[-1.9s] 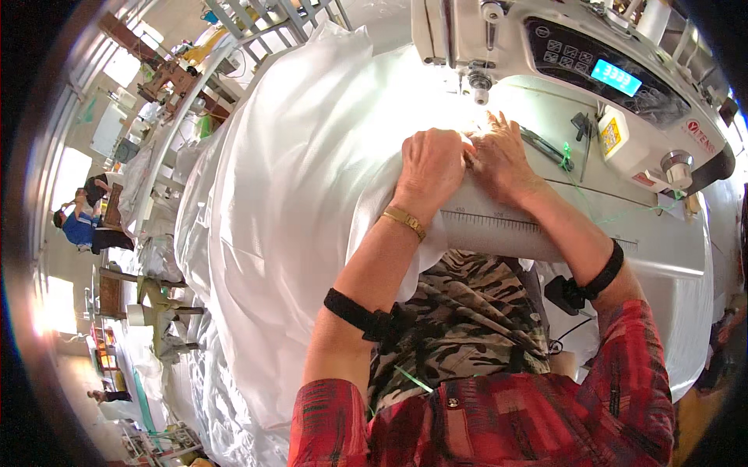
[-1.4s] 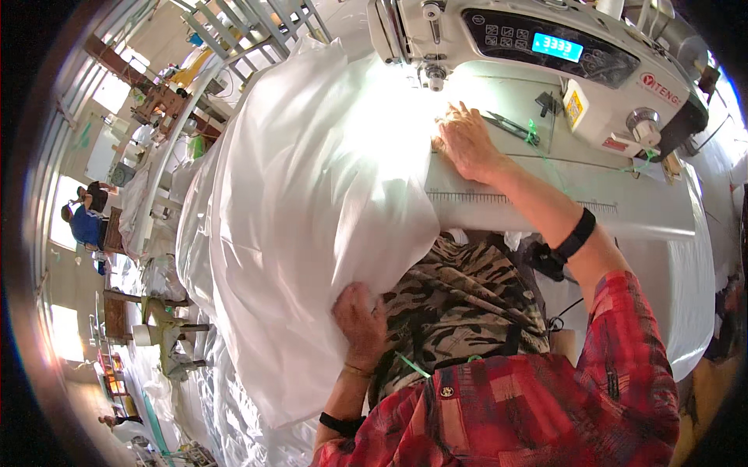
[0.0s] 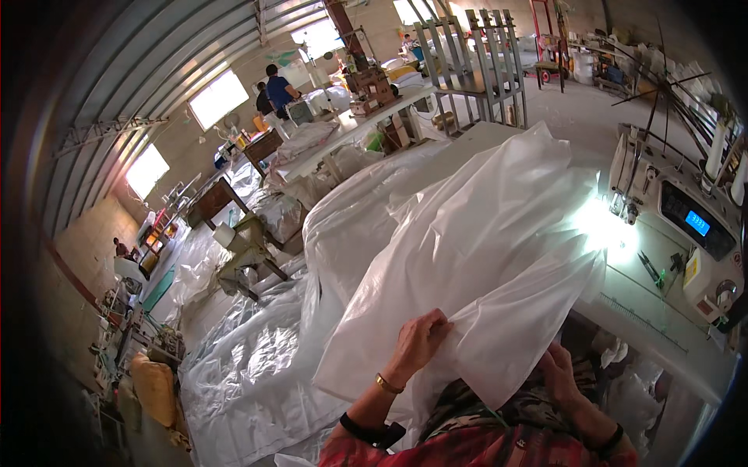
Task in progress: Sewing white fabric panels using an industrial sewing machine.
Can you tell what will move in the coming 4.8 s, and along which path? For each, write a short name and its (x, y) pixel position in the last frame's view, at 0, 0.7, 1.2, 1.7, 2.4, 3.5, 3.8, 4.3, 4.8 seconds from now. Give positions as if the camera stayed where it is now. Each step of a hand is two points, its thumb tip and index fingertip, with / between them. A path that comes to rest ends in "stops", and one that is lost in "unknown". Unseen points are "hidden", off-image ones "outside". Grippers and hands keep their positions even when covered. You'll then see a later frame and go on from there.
white woven fabric panel: (462, 263) (505, 265) (517, 259) (504, 257) (499, 263) (510, 267) (519, 254) (516, 247) (496, 267)
left hand: (448, 323)/(443, 324) (546, 340)/(540, 329) (559, 287)/(555, 289) (575, 291)/(573, 285) (586, 286)/(583, 281) (592, 275)/(585, 289) (581, 252)/(573, 255) (567, 299)/(562, 296) (551, 305)/(562, 296)
right hand: (541, 348)/(530, 346) (487, 391)/(482, 373) (584, 299)/(606, 291) (598, 295)/(603, 294) (592, 292)/(600, 284) (590, 294)/(595, 286) (589, 277)/(603, 265) (510, 338)/(511, 318) (572, 298)/(571, 285)

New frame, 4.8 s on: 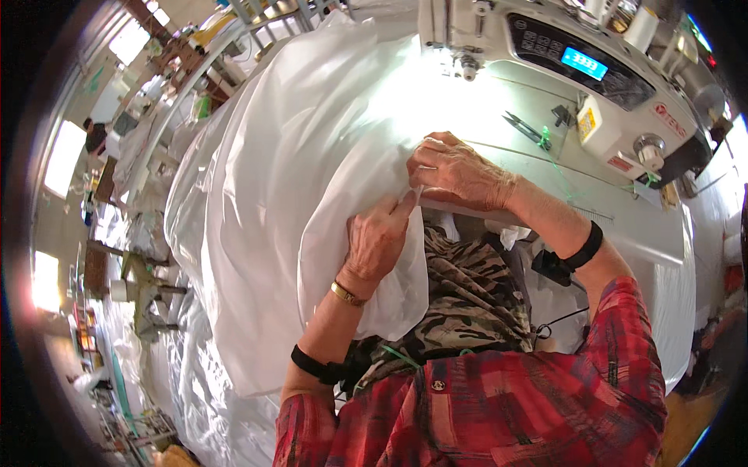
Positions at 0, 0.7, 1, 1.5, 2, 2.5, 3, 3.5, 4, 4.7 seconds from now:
left hand: (401, 213)/(411, 198) (421, 226)/(441, 219) (372, 225)/(386, 215) (379, 224)/(394, 211) (409, 198)/(418, 196) (409, 202)/(413, 203) (412, 203)/(418, 205) (407, 199)/(413, 207) (409, 197)/(415, 207) (415, 194)/(425, 232)
right hand: (425, 196)/(417, 181) (431, 201)/(430, 195) (431, 201)/(428, 194) (437, 203)/(426, 193) (438, 202)/(433, 193) (434, 186)/(428, 176) (432, 197)/(421, 188) (436, 197)/(434, 190) stops

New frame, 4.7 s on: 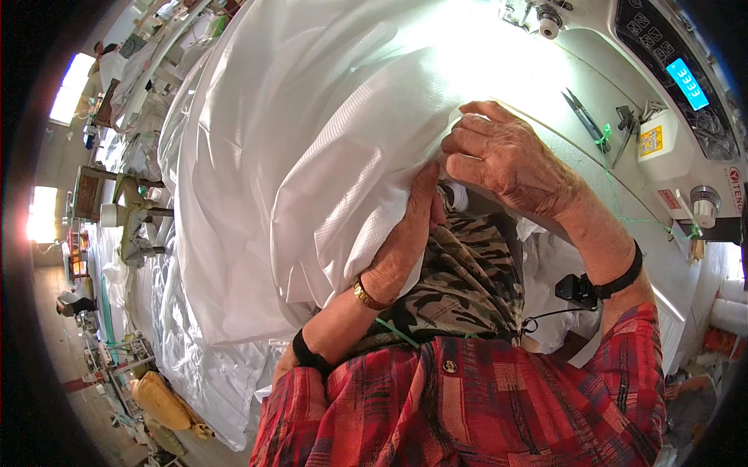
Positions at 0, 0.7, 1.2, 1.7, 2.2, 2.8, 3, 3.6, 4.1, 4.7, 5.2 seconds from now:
white woven fabric panel: (302, 158) (297, 166) (295, 167) (302, 150) (338, 97) (340, 76) (340, 69) (338, 70) (334, 72) (326, 76) (339, 64)
left hand: (436, 160)/(438, 209) (439, 178)/(449, 202) (486, 237)/(489, 214) (426, 182)/(434, 158) (431, 188)/(433, 189) (431, 179)/(435, 175) (437, 179)/(433, 180) (434, 161)/(436, 160) (457, 115)/(463, 114) (468, 99)/(449, 103) (467, 108)/(456, 105)
right hand: (466, 174)/(457, 166) (456, 174)/(447, 160) (459, 171)/(454, 158) (451, 158)/(459, 146) (463, 128)/(469, 125) (453, 137)/(457, 125) (454, 123)/(475, 100) (462, 103)/(490, 85) (479, 94)/(489, 90) (493, 99)/(492, 76) (485, 96)/(489, 96)

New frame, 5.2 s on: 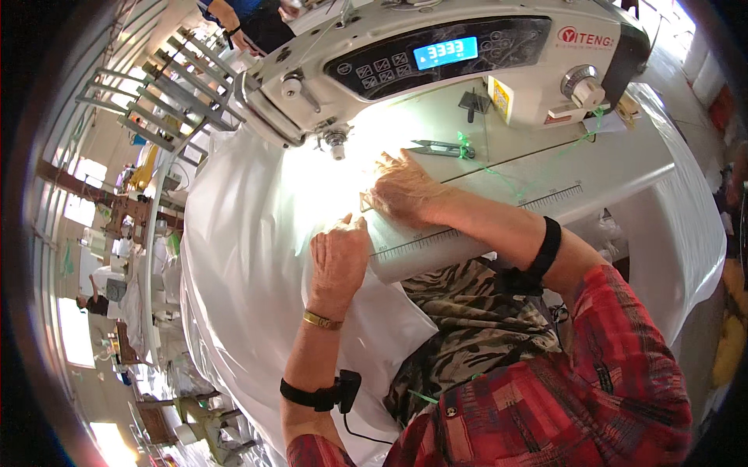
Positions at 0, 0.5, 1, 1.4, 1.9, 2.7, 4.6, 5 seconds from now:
white woven fabric panel: (269, 263) (267, 271) (269, 270) (269, 272) (267, 268) (270, 272) (256, 310) (257, 313)
black thread snips with green string: (441, 148) (441, 148) (441, 148) (441, 148) (441, 148) (441, 148) (364, 180) (363, 185)
left hand: (361, 226)/(354, 229) (359, 217)/(353, 227) (359, 218)/(356, 218) (357, 197)/(354, 196) (358, 199)/(351, 205) (362, 206)/(357, 206) (320, 211)/(313, 203) (322, 209)/(318, 207)
right hand: (371, 199)/(376, 192) (371, 203)/(362, 187) (383, 202)/(363, 185) (368, 200)/(365, 183) (353, 167)/(362, 145) (356, 148)/(361, 138) (367, 184)/(386, 179) (368, 196)/(379, 186)

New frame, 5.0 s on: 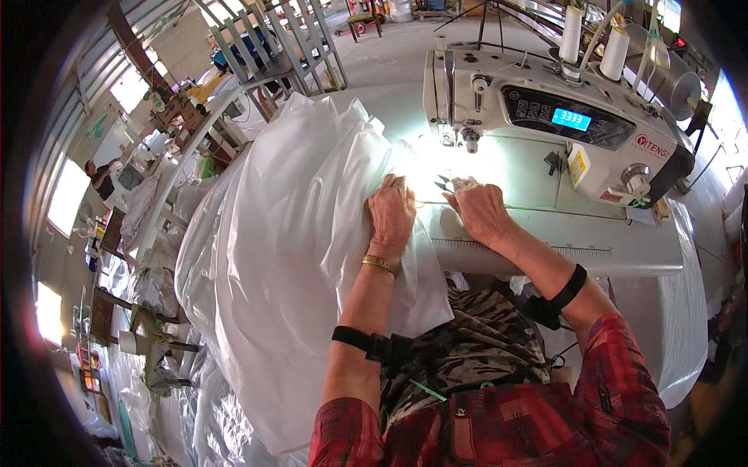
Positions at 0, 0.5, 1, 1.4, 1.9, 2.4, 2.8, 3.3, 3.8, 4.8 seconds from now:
white woven fabric panel: (304, 251) (305, 253) (302, 276) (305, 286) (306, 294) (308, 307) outside outside outside outside
black thread snips with green string: (451, 186) (469, 184) (504, 186) stops
left hand: (408, 190)/(405, 186) (407, 191)/(404, 188) (424, 207)/(415, 196) (261, 383)/(233, 382) (326, 356)/(333, 345) (348, 332)/(344, 324) outside outside (269, 369)/(270, 366) (282, 331)/(273, 327)
right hand: (449, 196)/(459, 193) (469, 192)/(473, 190) (414, 182)/(407, 160) (367, 187)/(376, 146) (371, 238)/(364, 184) (389, 375)/(380, 360) (344, 266)/(337, 253) (356, 236)/(351, 229) (359, 238)/(353, 228) (358, 247)/(354, 234)

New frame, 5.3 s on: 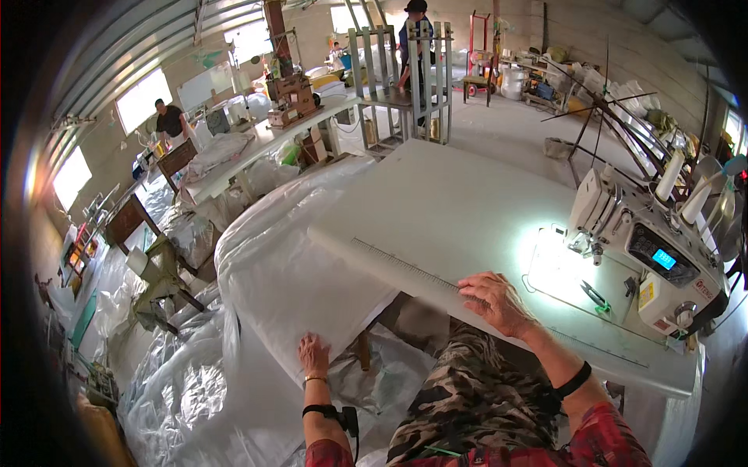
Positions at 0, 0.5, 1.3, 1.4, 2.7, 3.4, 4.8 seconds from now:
white woven fabric panel: (304, 286) (310, 295) (313, 320) (315, 317) (407, 406) (344, 336) (397, 406)
left hand: (327, 347)/(317, 336) (314, 334)/(314, 338) (343, 370)/(341, 372) (346, 371)/(344, 373) (375, 358)/(384, 356) (226, 260)/(228, 247) (474, 440)/(475, 429)
right hand: (466, 305)/(464, 294) (470, 299)/(468, 288) (453, 328)/(449, 317) (444, 339)/(440, 328) outside (494, 347)/(482, 337) (480, 424)/(479, 393)

